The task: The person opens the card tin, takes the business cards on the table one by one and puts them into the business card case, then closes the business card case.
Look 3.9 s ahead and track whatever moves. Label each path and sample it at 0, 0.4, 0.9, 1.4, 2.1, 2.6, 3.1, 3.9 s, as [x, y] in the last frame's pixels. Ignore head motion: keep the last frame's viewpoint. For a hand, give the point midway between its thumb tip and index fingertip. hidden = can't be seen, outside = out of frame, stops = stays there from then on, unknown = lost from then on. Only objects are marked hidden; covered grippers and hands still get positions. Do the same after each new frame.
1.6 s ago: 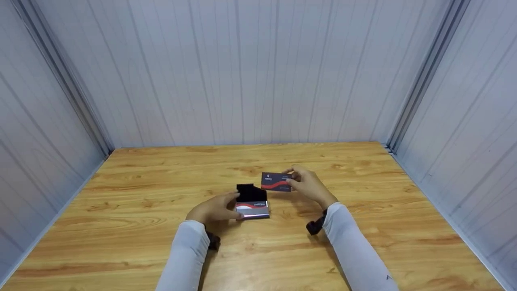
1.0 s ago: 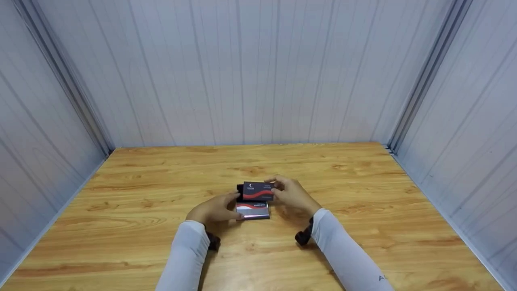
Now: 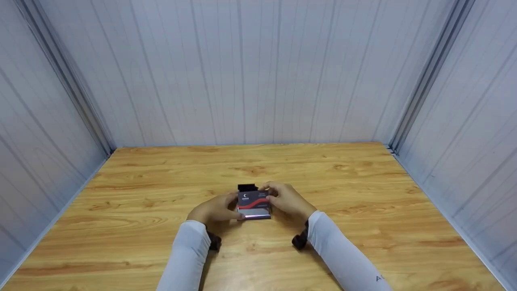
right hand: [260, 193] [261, 195] [260, 200] [259, 200] [261, 201] [267, 203] stops

